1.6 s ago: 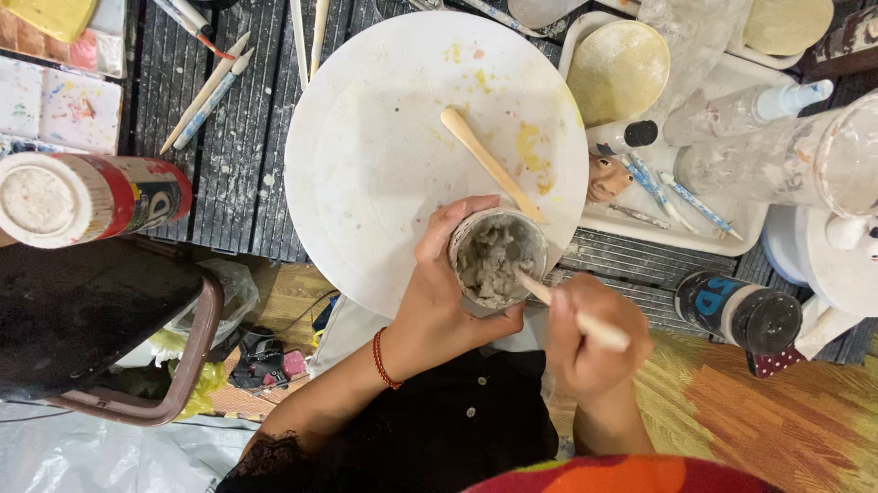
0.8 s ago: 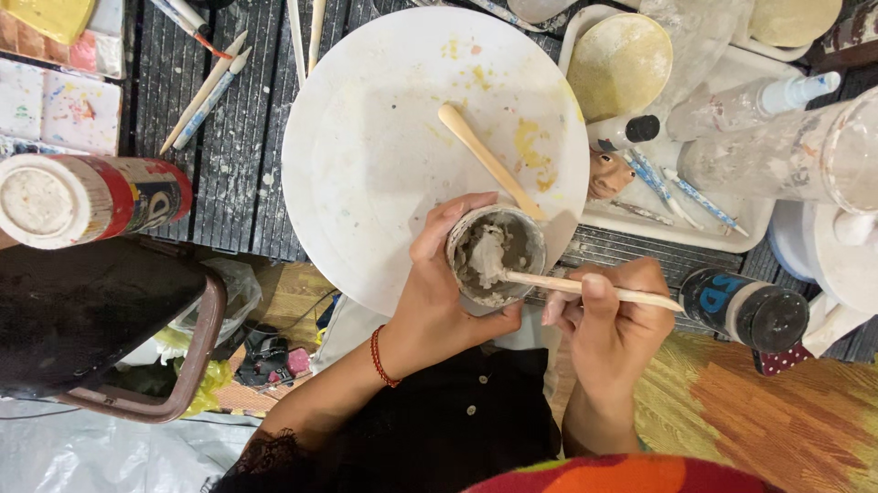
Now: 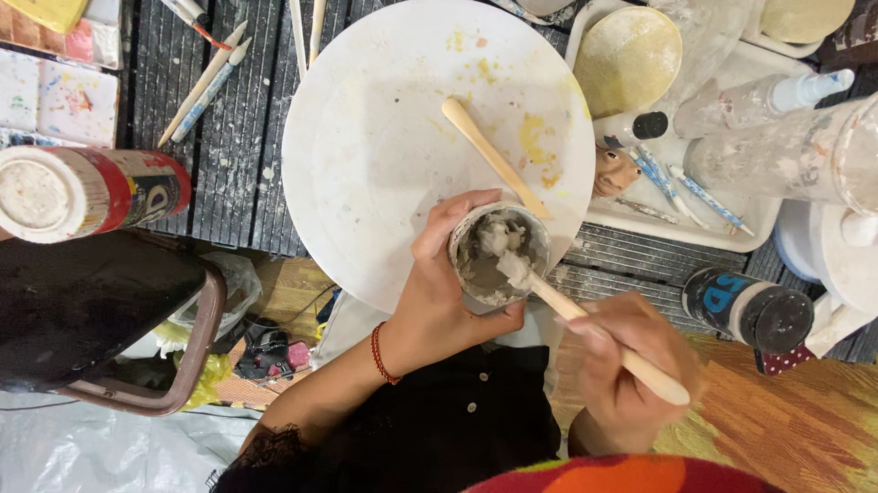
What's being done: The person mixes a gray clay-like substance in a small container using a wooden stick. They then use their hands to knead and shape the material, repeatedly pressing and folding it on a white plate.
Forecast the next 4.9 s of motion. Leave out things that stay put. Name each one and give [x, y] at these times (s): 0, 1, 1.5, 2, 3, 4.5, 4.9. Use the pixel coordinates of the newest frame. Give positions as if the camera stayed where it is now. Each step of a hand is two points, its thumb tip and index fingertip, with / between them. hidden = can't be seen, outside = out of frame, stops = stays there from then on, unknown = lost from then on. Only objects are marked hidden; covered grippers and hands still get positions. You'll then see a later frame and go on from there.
clay-tipped wooden stick: [593, 329] [537, 315] [565, 312] [538, 325] [582, 285] [540, 301] [591, 297]
left hand: [525, 298]/[466, 207] [537, 312]/[465, 214] [528, 296]/[468, 212] [534, 310]/[470, 210] [527, 302]/[470, 203] [537, 311]/[481, 207] [528, 303]/[482, 202]
right hand: [588, 323]/[586, 314] [512, 300]/[521, 292] [539, 318]/[559, 304] [515, 324]/[530, 313] [583, 248]/[569, 282] [508, 310]/[530, 286] [616, 322]/[603, 293]

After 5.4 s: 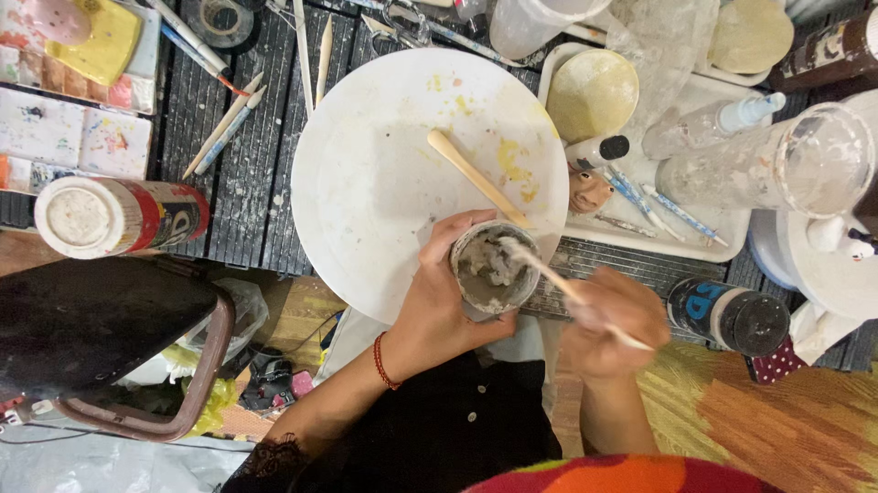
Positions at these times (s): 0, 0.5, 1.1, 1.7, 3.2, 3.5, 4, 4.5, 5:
clay-tipped wooden stick: [575, 294] [601, 288] [583, 279] [586, 318] [638, 330] [607, 314] [567, 318] [599, 311] [552, 281]
left hand: [518, 309]/[467, 219] [517, 307]/[470, 221] [517, 308]/[468, 223] [513, 311]/[473, 228] [511, 300]/[469, 225] [515, 299]/[473, 227] stops
right hand: [585, 294]/[581, 283] [654, 275]/[626, 288] [614, 255]/[595, 273] [597, 322]/[595, 305] [704, 317]/[656, 327] [654, 288]/[626, 308] [613, 314]/[600, 316] [643, 294]/[621, 312] [566, 253]/[554, 280]

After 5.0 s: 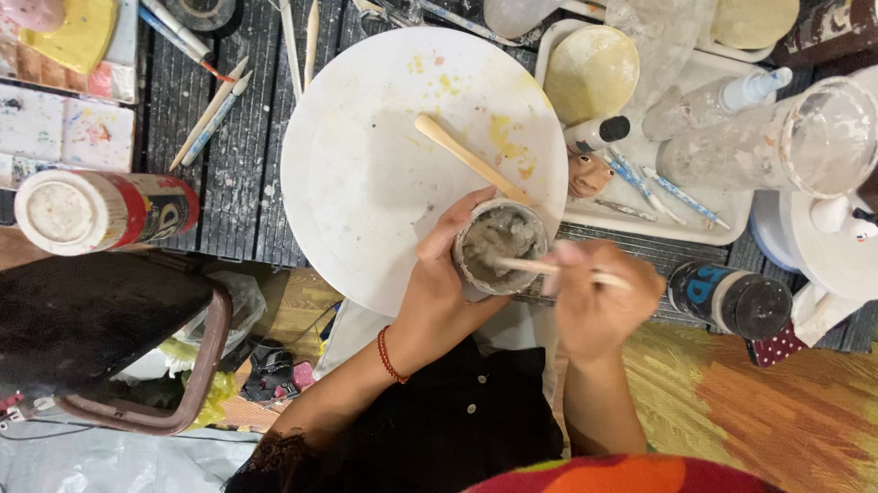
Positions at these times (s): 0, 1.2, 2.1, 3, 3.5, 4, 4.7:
clay-tipped wooden stick: [556, 271] [577, 264] [563, 286] [567, 265] [570, 269] [573, 278] [585, 314]
left hand: [520, 285]/[471, 213] [524, 286]/[472, 214] [518, 296]/[482, 210] [516, 293]/[491, 198] stops
right hand: [570, 242]/[558, 271] [610, 230]/[583, 260] [575, 260]/[560, 277] [588, 231]/[573, 248] [561, 281]/[580, 263] [568, 255]/[583, 264] [583, 318]/[586, 299]

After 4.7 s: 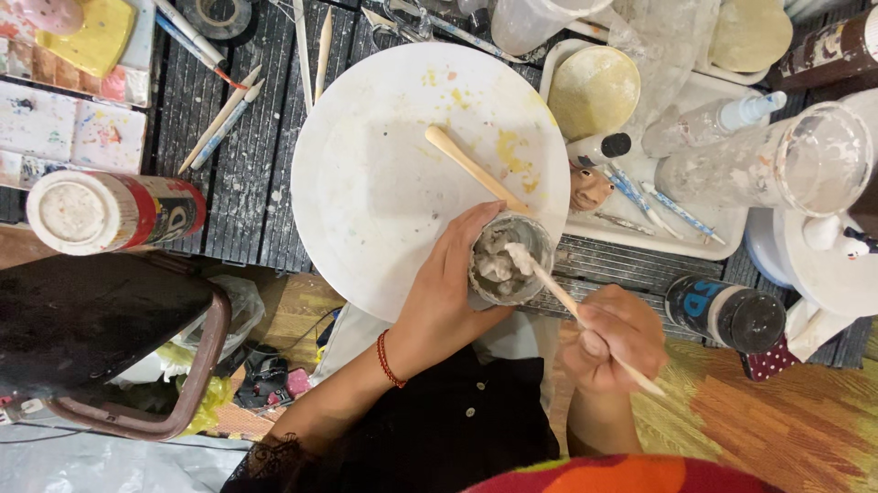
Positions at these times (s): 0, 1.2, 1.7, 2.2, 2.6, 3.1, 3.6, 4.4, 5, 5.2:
clay-tipped wooden stick: [584, 322] [562, 272] [592, 321] [539, 311] [585, 285] [592, 334] [576, 294] [591, 259] [576, 277] [581, 270]
right hand: [583, 326]/[586, 306] [560, 269]/[564, 260] [607, 324]/[602, 306] [514, 306]/[530, 291] [604, 287]/[589, 288] [620, 350]/[614, 330] [567, 290]/[568, 284] [596, 240]/[588, 250] [578, 275]/[579, 267] [582, 250]/[582, 259]

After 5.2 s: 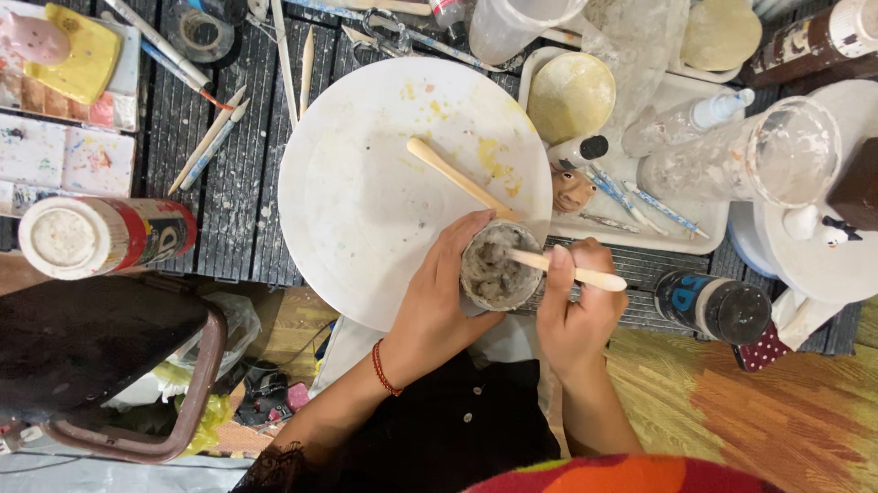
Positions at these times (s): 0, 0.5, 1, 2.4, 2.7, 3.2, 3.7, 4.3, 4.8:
small plastic cup of gray clay: [501, 266] [498, 264] [499, 265] [499, 264] [497, 262] [495, 263] [497, 260] [494, 220] [494, 220]
clay-tipped wooden stick: [562, 268] [563, 302] [540, 286] [549, 304] [556, 316] [576, 319] [557, 260] [556, 186] [556, 186]
clear plastic clay bag: [635, 56] [635, 56] [635, 56] [635, 56] [635, 56] [635, 56] [635, 56] [635, 56] outside
left hand: [503, 307]/[485, 216] [502, 305]/[485, 215] [501, 310]/[485, 214] [503, 307]/[484, 215] [499, 305]/[480, 213] [500, 306]/[484, 212] [506, 299]/[485, 214] [513, 257]/[452, 113] outside
right hand: [561, 248]/[563, 258] [552, 301]/[559, 293] [536, 284]/[524, 279] [537, 291]/[542, 291] [544, 319]/[544, 302] [557, 309]/[559, 296] [556, 247]/[549, 248] outside outside

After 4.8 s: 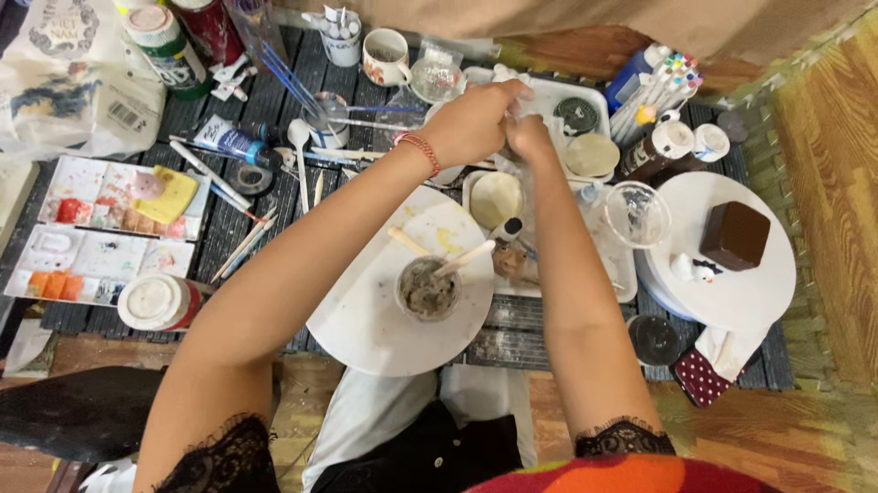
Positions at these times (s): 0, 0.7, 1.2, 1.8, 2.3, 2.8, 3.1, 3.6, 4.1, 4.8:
clear plastic clay bag: [528, 137] [528, 120] [531, 125] [541, 134] [534, 146] [529, 148] [532, 149] [506, 158] stops
lump of gray clay: hidden hidden hidden hidden hidden hidden hidden [446, 207] [395, 318] [393, 320]
left hand: [498, 123]/[527, 95] [498, 71]/[525, 47] [516, 90]/[527, 61] [520, 132]/[518, 112] [516, 140]/[511, 124] [514, 137]/[514, 125] [546, 114]/[532, 110] [446, 215]/[452, 190] [388, 320]/[391, 286] [394, 342]/[382, 300]
right hand: [497, 113]/[523, 125] [495, 104]/[503, 113] [500, 108]/[515, 100] [490, 111]/[516, 105] [490, 116]/[498, 111] [507, 116]/[514, 121] [542, 95]/[536, 99] [492, 208]/[486, 183] [391, 331]/[409, 296] [404, 319]/[410, 305]

